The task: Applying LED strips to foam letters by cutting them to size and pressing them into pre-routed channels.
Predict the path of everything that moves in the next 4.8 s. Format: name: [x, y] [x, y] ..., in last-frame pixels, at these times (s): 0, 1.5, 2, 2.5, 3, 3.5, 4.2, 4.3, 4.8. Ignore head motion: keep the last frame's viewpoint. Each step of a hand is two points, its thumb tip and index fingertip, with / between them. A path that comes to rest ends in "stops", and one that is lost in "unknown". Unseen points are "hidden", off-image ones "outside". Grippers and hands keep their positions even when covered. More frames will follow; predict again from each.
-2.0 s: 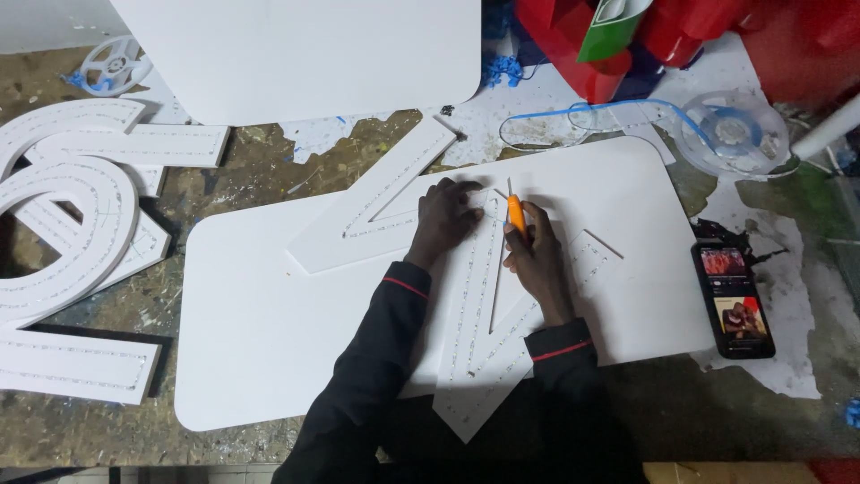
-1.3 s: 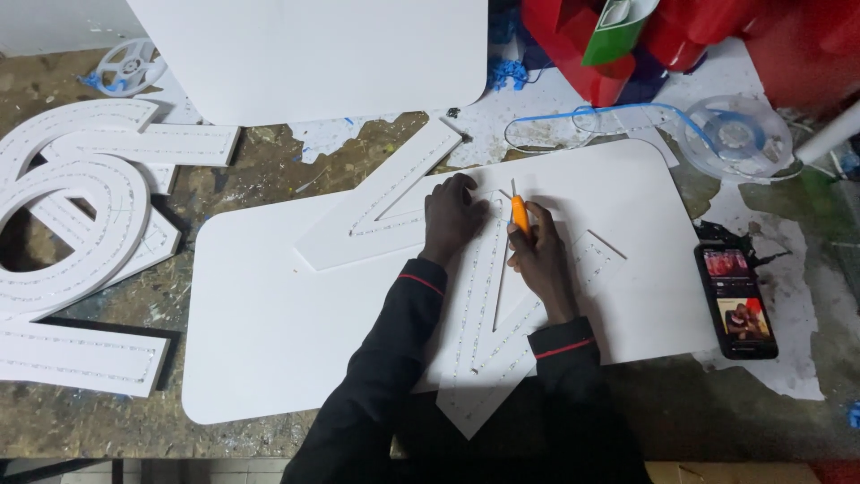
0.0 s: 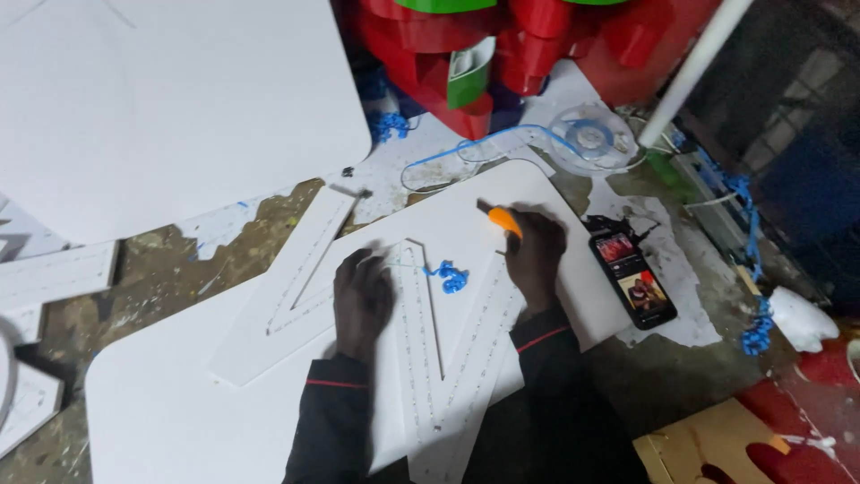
orange utility knife: [508, 221] [510, 239] stops
LED strip with blue backing: [464, 147] [470, 146] [482, 225] [447, 253] [448, 281] [356, 339] [390, 356] [363, 358] [391, 377]
left hand: [386, 273]/[382, 260] [391, 274]/[389, 267] [403, 286]/[398, 266] [383, 333]/[388, 294] [351, 325]/[358, 306] [281, 332]/[296, 320] [381, 354]/[368, 316] [369, 368]/[366, 328] [360, 330]/[357, 318]
right hand: [508, 234]/[504, 212] [437, 182]/[431, 177] [413, 296]/[404, 308] [410, 288]/[392, 246] [496, 233]/[487, 216] [404, 370]/[396, 388] [342, 368]/[327, 365] [350, 343]/[341, 345] [372, 326]/[374, 339]

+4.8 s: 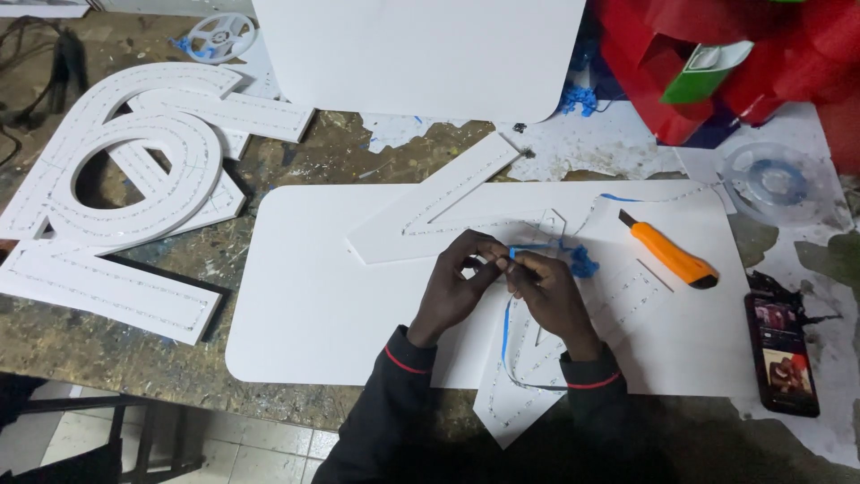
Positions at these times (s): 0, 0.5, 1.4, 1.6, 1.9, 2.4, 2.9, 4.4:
left hand: [506, 262]/[507, 251] [517, 258]/[518, 256] [511, 273]/[513, 270] [510, 272]/[517, 266] [515, 271]/[529, 266] [516, 277]/[525, 279] [519, 281]/[528, 278] [509, 283]/[522, 283]
right hand: [508, 266]/[503, 279] [520, 268]/[506, 265] [524, 272]/[516, 274] [524, 272]/[518, 273] [521, 272]/[523, 282] [515, 279]/[524, 293] [519, 286]/[523, 299] [526, 286]/[520, 295]

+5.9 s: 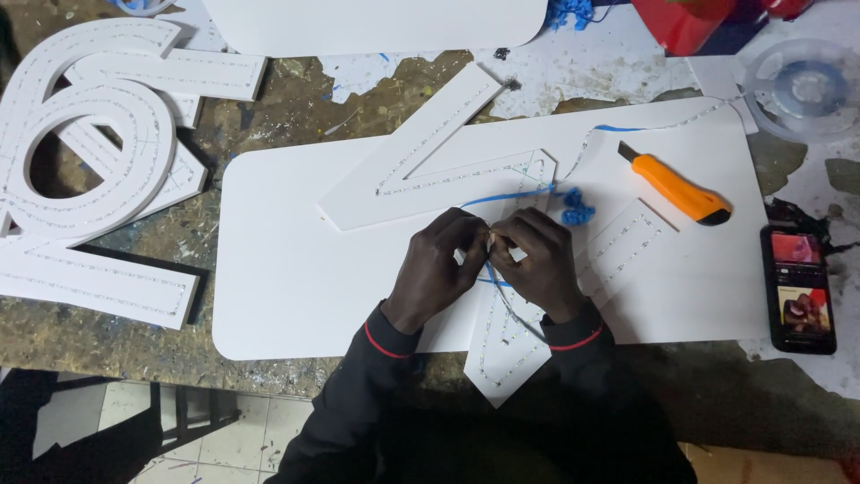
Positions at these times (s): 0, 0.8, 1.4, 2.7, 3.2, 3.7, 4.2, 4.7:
LED strip with blue backing: [494, 280] [491, 278] [491, 280] [484, 276] [396, 230] [406, 228] [436, 215] [465, 231]
left hand: [483, 237]/[489, 234] [476, 239]/[483, 233] [478, 238]/[487, 229] [433, 212]/[438, 212] [205, 227]/[207, 232] [453, 282]/[451, 248] [382, 257]/[389, 258] [423, 199]/[430, 204]
right hand: [499, 232]/[490, 239] [493, 235]/[484, 237] [495, 234]/[483, 235] [519, 218]/[516, 229] [669, 198]/[661, 196] [481, 257]/[476, 266] [512, 198]/[503, 179] [579, 230]/[566, 222]

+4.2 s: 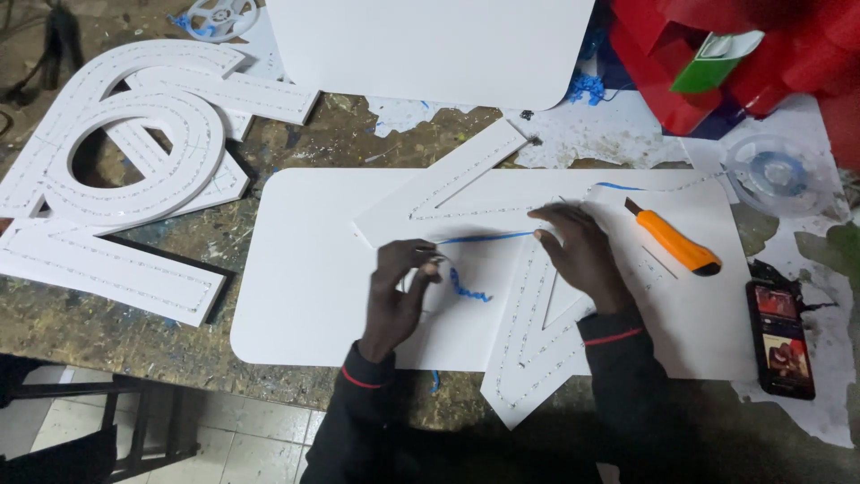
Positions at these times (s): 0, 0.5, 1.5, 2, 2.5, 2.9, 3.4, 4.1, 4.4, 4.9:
LED strip with blue backing: [477, 238] [495, 258] [506, 262] [502, 264] [495, 261] [490, 255] [489, 253] [485, 255] [479, 253] [495, 254]
left hand: [435, 265]/[439, 268] [467, 222]/[469, 229] [517, 220]/[511, 225] [510, 216]/[501, 225] [495, 219]/[488, 227] [469, 220]/[467, 227] [465, 223]/[451, 225] stops
right hand: [539, 233]/[532, 216] [596, 267]/[582, 261] [554, 226]/[543, 211] [548, 246]/[532, 230] [547, 242]/[530, 225] [547, 239]/[530, 225] [547, 236]/[530, 224] [530, 241]/[519, 222] [497, 244]/[495, 223] [540, 271]/[536, 252]

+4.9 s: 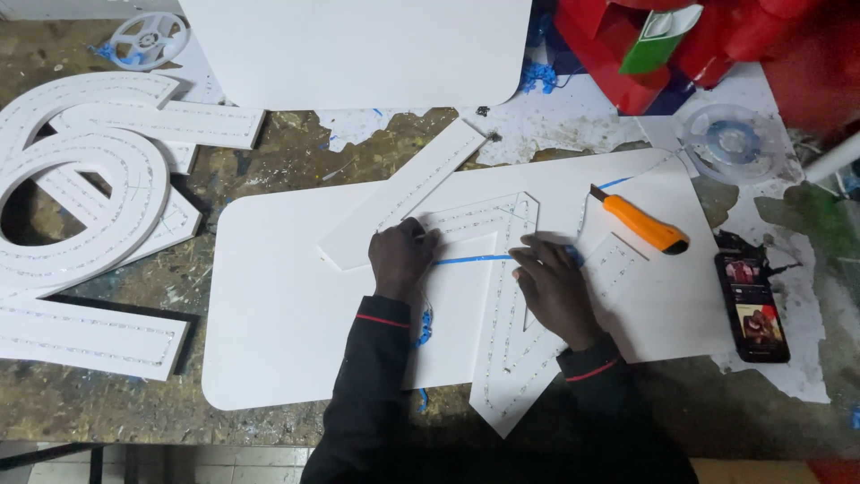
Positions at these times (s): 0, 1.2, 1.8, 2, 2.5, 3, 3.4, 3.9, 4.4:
LED strip with blue backing: [470, 258] [468, 269] [464, 272] [465, 270] [458, 264] [449, 257] [439, 253] stops
left hand: [436, 234]/[421, 235] [419, 249]/[416, 242] [422, 264]/[420, 246] [427, 252]/[417, 245] [407, 244]/[404, 246] [381, 258]/[382, 253] [370, 266]/[368, 261] stops
right hand: [517, 271]/[510, 252] [470, 324]/[476, 323] [510, 301]/[509, 300] [511, 299]/[510, 297] [550, 266]/[537, 247] [502, 247]/[499, 224] [502, 252]/[498, 231] [500, 253]/[496, 235] [484, 255]/[494, 226]

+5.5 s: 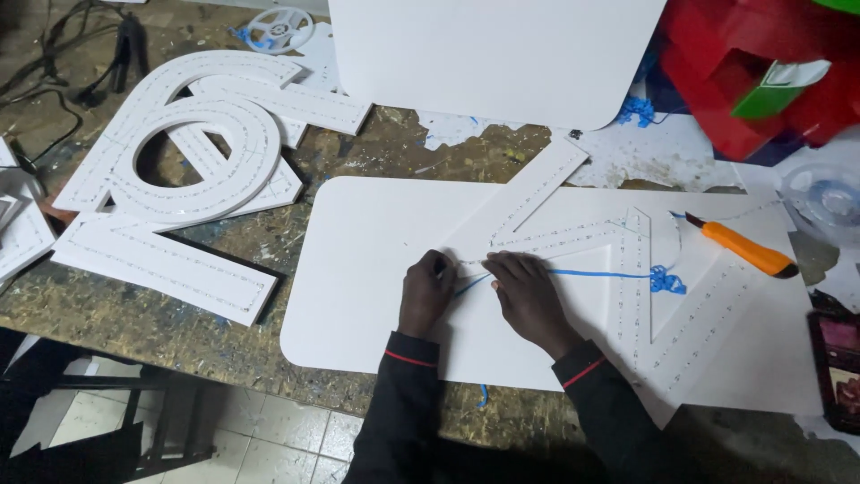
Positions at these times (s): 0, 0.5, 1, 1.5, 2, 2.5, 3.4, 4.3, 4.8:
white foam letter W: [626, 255] [626, 255] [626, 255] [626, 255] [626, 255] [630, 260] [653, 245] [648, 234] [648, 234]
LED strip with blue backing: [474, 269] [466, 276] [457, 275] [452, 275] [450, 272] [483, 292] [488, 327] [464, 276] [451, 279]
left hand: [452, 266]/[448, 267] [443, 270]/[449, 264] [441, 267]/[448, 258] [445, 261]/[450, 252] [441, 254]/[441, 247] [433, 271]/[435, 259] [475, 314]/[470, 301] [335, 150]/[326, 151] [460, 308]/[453, 320]
right hand: [493, 283]/[482, 265] [493, 286]/[474, 268] [491, 289]/[462, 266] [485, 290]/[458, 269] [471, 288]/[455, 267] [527, 288]/[528, 249] [512, 348]/[503, 334] [559, 242]/[546, 229] [502, 294]/[494, 293]

